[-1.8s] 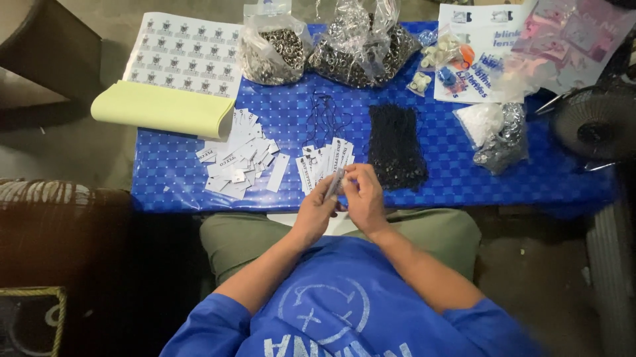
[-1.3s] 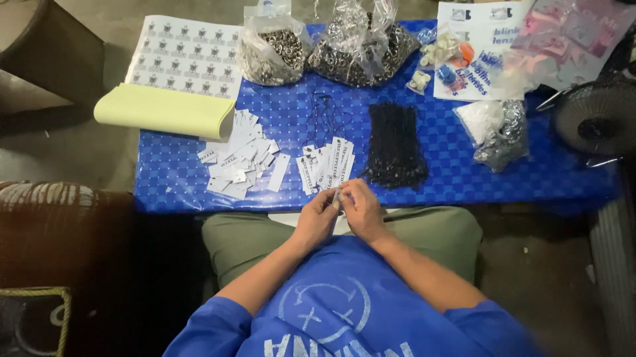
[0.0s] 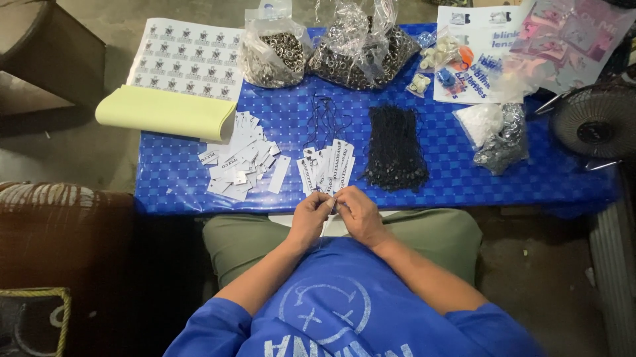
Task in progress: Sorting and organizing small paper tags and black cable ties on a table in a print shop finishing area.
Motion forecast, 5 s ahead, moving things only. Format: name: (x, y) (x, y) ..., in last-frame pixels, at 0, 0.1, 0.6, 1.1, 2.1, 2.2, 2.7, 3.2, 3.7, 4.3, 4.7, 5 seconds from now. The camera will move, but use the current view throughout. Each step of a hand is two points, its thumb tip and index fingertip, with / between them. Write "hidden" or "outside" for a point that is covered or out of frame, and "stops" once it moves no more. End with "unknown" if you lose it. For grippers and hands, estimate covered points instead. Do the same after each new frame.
white printed paper tag: (332, 208) (332, 209) (330, 218) (329, 219) (327, 227) (327, 227) (327, 228) (326, 232) (339, 227) (338, 202) stops
left hand: (331, 201)/(334, 202) (332, 201)/(333, 203) (330, 201)/(332, 205) (332, 202)/(331, 204) (331, 202)/(332, 206) (331, 202)/(332, 207) (330, 202)/(332, 207) (325, 200)/(328, 207) (304, 189)/(311, 192) (285, 185)/(287, 185) (327, 208)/(331, 210) (330, 206)/(332, 218)
right hand: (335, 201)/(340, 207) (335, 202)/(340, 208) (334, 204)/(337, 210) (336, 204)/(338, 209) (337, 202)/(339, 208) (337, 202)/(339, 208) (334, 204)/(336, 209) (330, 208)/(330, 203) (330, 210)/(336, 197) (333, 210)/(339, 191) (333, 208)/(330, 195) (332, 208)/(331, 198)

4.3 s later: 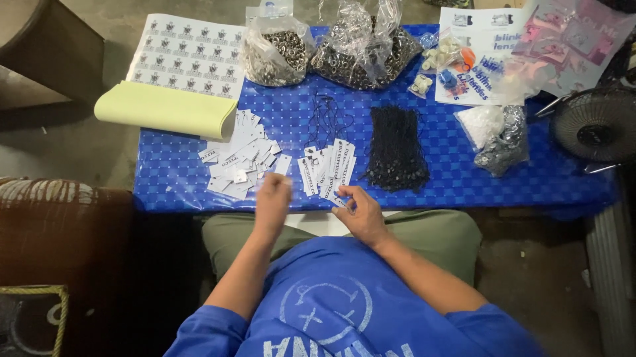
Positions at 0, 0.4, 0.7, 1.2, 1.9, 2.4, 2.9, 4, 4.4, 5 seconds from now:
white printed paper tag: (339, 201) (339, 203) (338, 206) (341, 182) (365, 170) (378, 164) (389, 164) (336, 215) (329, 211) (320, 205)
left hand: (286, 183)/(288, 183) (328, 207)/(331, 209) (331, 205)/(333, 218) (324, 201)/(324, 210) (339, 217)/(340, 218) (335, 216)/(339, 208) (333, 217)/(337, 210) (333, 222)/(334, 214) (332, 217)/(333, 214) (317, 186)/(313, 186)
right hand: (334, 209)/(340, 191) (334, 207)/(332, 194) (333, 207)/(332, 197) (335, 204)/(333, 207) (359, 191)/(357, 190) (369, 186)/(367, 183) (376, 182)/(375, 180) (343, 212)/(340, 211) (347, 190)/(347, 189) (327, 218)/(324, 215)

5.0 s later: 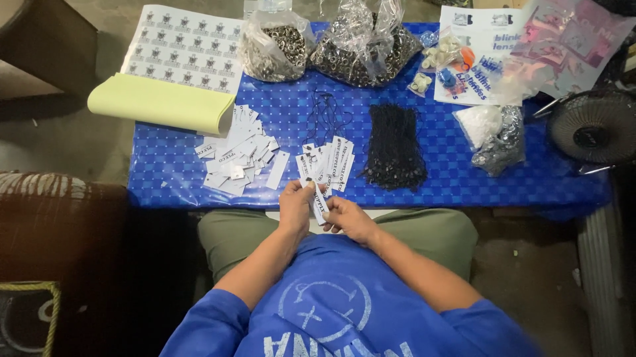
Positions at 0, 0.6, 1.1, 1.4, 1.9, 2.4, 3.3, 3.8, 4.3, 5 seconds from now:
white printed paper tag: (318, 202) (324, 206) (329, 193) (343, 189) (351, 180) (351, 86) (346, 145) stops
left hand: (315, 184)/(311, 183) (308, 178)/(307, 180) (311, 179)/(324, 188) (325, 190)/(327, 197) (319, 198)/(320, 198) (313, 201)/(308, 194) (314, 202)/(312, 196) stops
right hand: (324, 216)/(321, 213) (335, 217)/(333, 215) (339, 209)/(336, 207) (350, 198)/(348, 195) (357, 188)/(355, 173) (358, 106)/(362, 89) (357, 192)/(355, 181) (396, 180)/(395, 174) (384, 190)/(386, 184) (400, 177)/(403, 174)

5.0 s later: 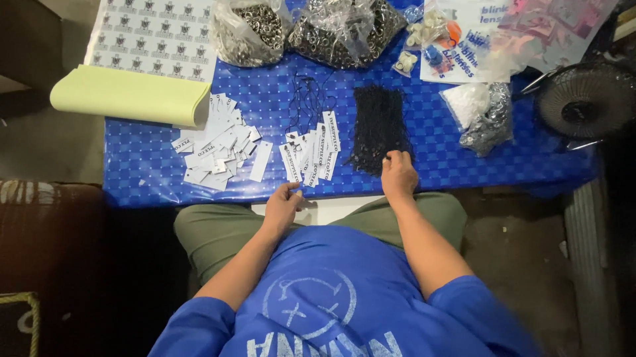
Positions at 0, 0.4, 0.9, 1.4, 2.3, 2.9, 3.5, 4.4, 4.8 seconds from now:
left hand: (300, 193)/(298, 187) (300, 193)/(298, 187) (301, 193)/(300, 186) (321, 200)/(318, 175) (309, 201)/(310, 198) (296, 198)/(299, 193) (304, 199)/(309, 191) (321, 208)/(327, 190) (320, 208)/(328, 193)
right hand: (387, 160)/(390, 158) (394, 158)/(394, 162) (407, 150)/(404, 149) (369, 171)/(367, 167) (367, 175)/(367, 172) (375, 172)/(373, 169) (366, 177)/(365, 168) (321, 211)/(320, 209) (321, 210)/(323, 212)

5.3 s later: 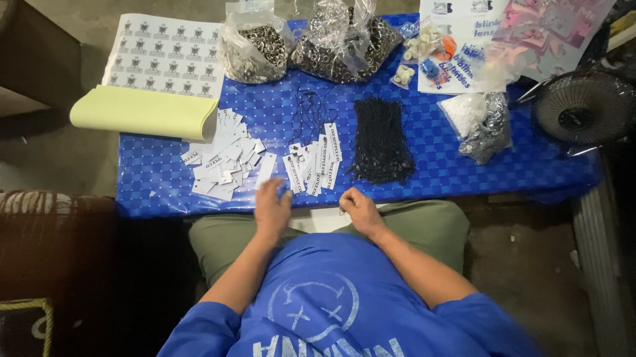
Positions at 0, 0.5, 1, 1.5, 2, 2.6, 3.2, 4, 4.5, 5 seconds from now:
white printed paper tag: hidden hidden hidden hidden (227, 176) (222, 169) (239, 174) (308, 174) (313, 176) (307, 181)
left hand: (289, 196)/(283, 181) (258, 195)/(239, 177) (238, 189)/(230, 183) (234, 182)/(221, 179) (235, 188)/(219, 185) (215, 176)/(215, 181) (247, 191)/(238, 187) (288, 182)/(288, 180) (295, 189)/(290, 180) (293, 190)/(293, 187)

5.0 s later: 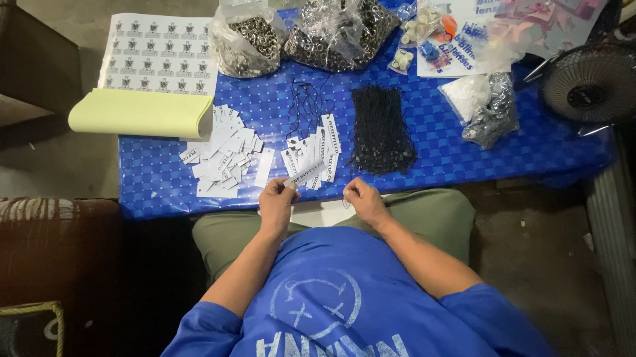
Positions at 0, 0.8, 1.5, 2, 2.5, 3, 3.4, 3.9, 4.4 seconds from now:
white printed paper tag: (307, 176) (311, 185) (326, 201) (326, 200) (325, 199) (324, 198) (321, 201) (313, 204) (319, 208)
left hand: (293, 185)/(292, 183) (296, 189)/(291, 188) (310, 202)/(304, 203) (310, 200)/(304, 202) (312, 198)/(306, 199) (326, 202)/(318, 186) (316, 193)/(307, 184) (310, 191)/(307, 187) (319, 209)/(317, 203)

